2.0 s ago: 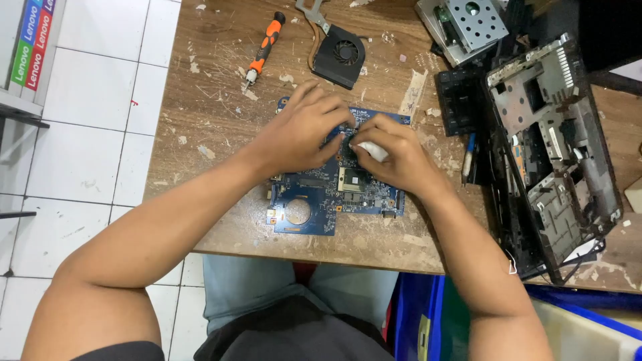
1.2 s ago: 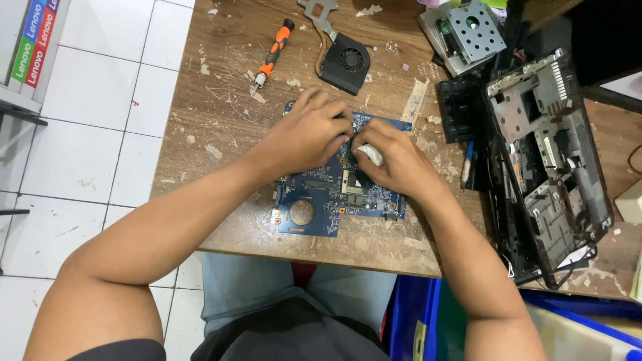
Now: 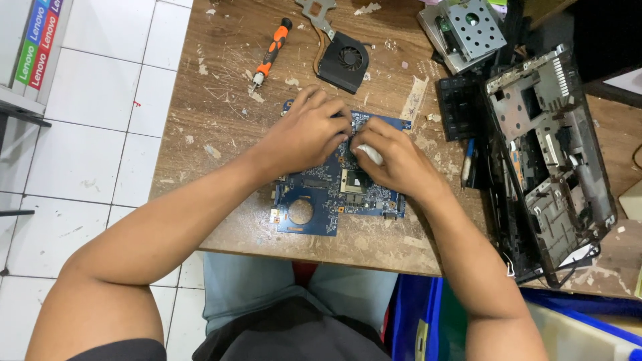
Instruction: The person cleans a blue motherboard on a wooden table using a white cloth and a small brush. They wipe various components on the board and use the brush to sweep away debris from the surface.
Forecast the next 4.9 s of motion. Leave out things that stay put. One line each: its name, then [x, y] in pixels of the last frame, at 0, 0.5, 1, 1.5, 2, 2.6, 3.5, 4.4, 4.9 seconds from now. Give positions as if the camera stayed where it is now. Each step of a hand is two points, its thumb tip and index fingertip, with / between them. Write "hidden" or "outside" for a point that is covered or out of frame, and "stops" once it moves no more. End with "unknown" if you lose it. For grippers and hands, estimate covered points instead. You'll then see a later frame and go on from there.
white cloth: [370, 153] [370, 155] [384, 138] [398, 129] [398, 133] [405, 130] [391, 151] [383, 152] [379, 150]
left hand: [343, 140]/[347, 132] [344, 141]/[348, 132] [342, 142]/[346, 133] [335, 144]/[346, 151] [342, 137]/[356, 122] [363, 135]/[351, 139] [370, 154]/[342, 157] [342, 159]/[351, 138] [344, 159]/[344, 144]
right hand: [356, 154]/[354, 151] [358, 157]/[354, 155] [369, 128]/[367, 126] [384, 119]/[384, 112] [379, 125]/[379, 116] [393, 120]/[392, 107] [374, 143]/[373, 137] [368, 151]/[360, 147] [363, 148]/[355, 146]

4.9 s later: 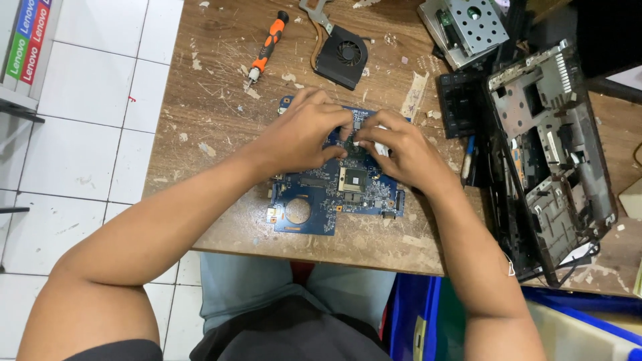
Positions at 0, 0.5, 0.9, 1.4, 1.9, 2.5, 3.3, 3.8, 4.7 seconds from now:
white cloth: [378, 147] [377, 147] [380, 148] [406, 124] [407, 126] [380, 148] [378, 147] [377, 142] [387, 149]
left hand: [343, 156]/[343, 141] [343, 156]/[342, 142] [345, 155]/[342, 143] [344, 155]/[348, 143] [342, 153]/[350, 138] [341, 155]/[339, 149] [341, 155]/[339, 148] [342, 156]/[338, 149] [333, 145]/[339, 155]
right hand: [362, 145]/[354, 144] [362, 144]/[357, 143] [365, 146]/[359, 146] [386, 114]/[383, 107] [386, 113]/[385, 108] [363, 149]/[361, 145] [361, 148]/[356, 146] [363, 139]/[357, 136] [366, 149]/[364, 147]

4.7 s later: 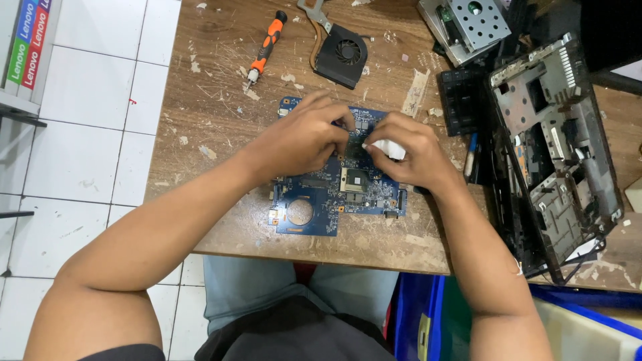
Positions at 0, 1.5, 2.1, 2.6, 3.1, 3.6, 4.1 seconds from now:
white cloth: [388, 148] [373, 155] [391, 132] [411, 122] [409, 126] [397, 135] [382, 143]
left hand: [334, 145]/[340, 155] [341, 153]/[340, 139] [341, 152]/[341, 138] [335, 158]/[355, 155] [334, 134]/[353, 141] [359, 139]/[355, 137] [363, 145]/[360, 141]
right hand: [366, 149]/[365, 147] [359, 155]/[355, 155] [368, 127]/[368, 124] [390, 109]/[393, 105] [386, 113]/[389, 109] [374, 133]/[375, 121] [360, 149]/[365, 135]

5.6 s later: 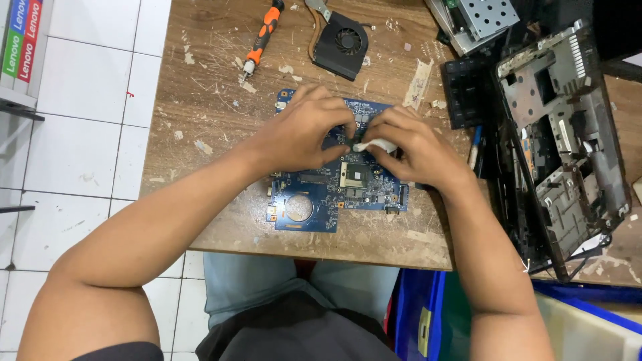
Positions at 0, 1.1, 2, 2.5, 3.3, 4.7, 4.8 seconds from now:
white cloth: [378, 146] [389, 128] [411, 115] [408, 120] [408, 121] [397, 127] [395, 127]
left hand: [344, 153]/[353, 136] [341, 140]/[354, 131] [361, 186]/[355, 155] [362, 187]/[361, 153] [357, 175]/[332, 158] [362, 138]/[358, 128] [361, 134]/[362, 120]
right hand: [368, 148]/[362, 145] [372, 126]/[371, 122] [396, 105]/[397, 98] [392, 109]/[390, 101] [395, 111]/[393, 102] [385, 120]/[372, 104] [382, 123]/[372, 106]

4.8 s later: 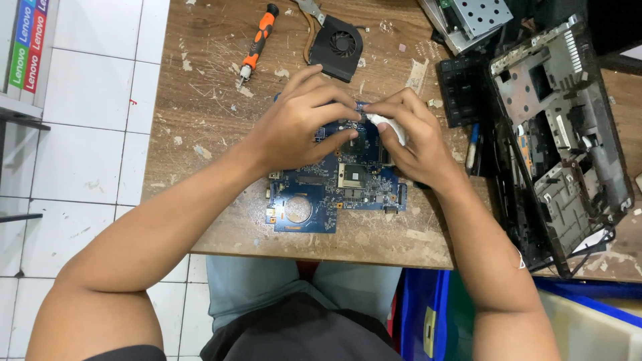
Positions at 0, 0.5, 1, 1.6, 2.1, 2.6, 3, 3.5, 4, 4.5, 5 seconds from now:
white cloth: [390, 126] [386, 125] [377, 138] [376, 138] [385, 130] [391, 130] [379, 143] [374, 145] [373, 146] [376, 148] [371, 151]
left hand: [357, 135]/[357, 120] [354, 139]/[350, 131] [356, 137]/[353, 127] [354, 128]/[356, 125] [351, 127]/[354, 121] [347, 143]/[348, 133] [333, 142]/[347, 140] [336, 133]/[344, 128] stops
right hand: [377, 123]/[367, 107] [376, 122]/[366, 114] [365, 136]/[356, 125] [355, 138]/[354, 123] [368, 129]/[367, 120] [370, 124]/[370, 119] [365, 144]/[356, 138] [360, 146]/[351, 140] [358, 147]/[351, 142] [361, 149]/[356, 144] [355, 151]/[350, 148]

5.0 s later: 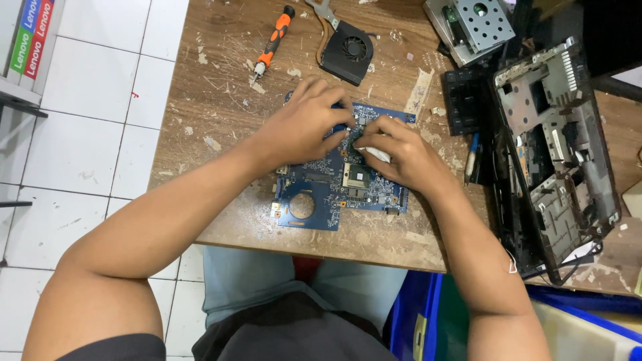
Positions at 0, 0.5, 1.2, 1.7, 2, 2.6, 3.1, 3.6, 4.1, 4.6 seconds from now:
white cloth: [376, 153] [399, 133] [394, 142] [389, 147] [388, 149] [393, 138] [396, 136] [433, 102] [431, 119] [428, 102]
small brush with red-tipped wooden handle: hidden hidden hidden hidden hidden hidden hidden hidden outside [364, 62]
left hand: [345, 135]/[349, 127] [345, 136]/[348, 129] [339, 131]/[347, 145] [343, 126]/[356, 131] [337, 123]/[354, 125] [334, 114]/[352, 117] [273, 14]/outside outside outside [353, 99]/[353, 125]
right hand: [361, 153]/[355, 149] [383, 122]/[380, 116] [370, 136]/[372, 135] [368, 150]/[368, 143] [368, 148]/[366, 143] [371, 135]/[371, 130] [376, 134]/[372, 129] [417, 95]/[420, 88] [416, 93]/[425, 85] [386, 132]/[386, 108]

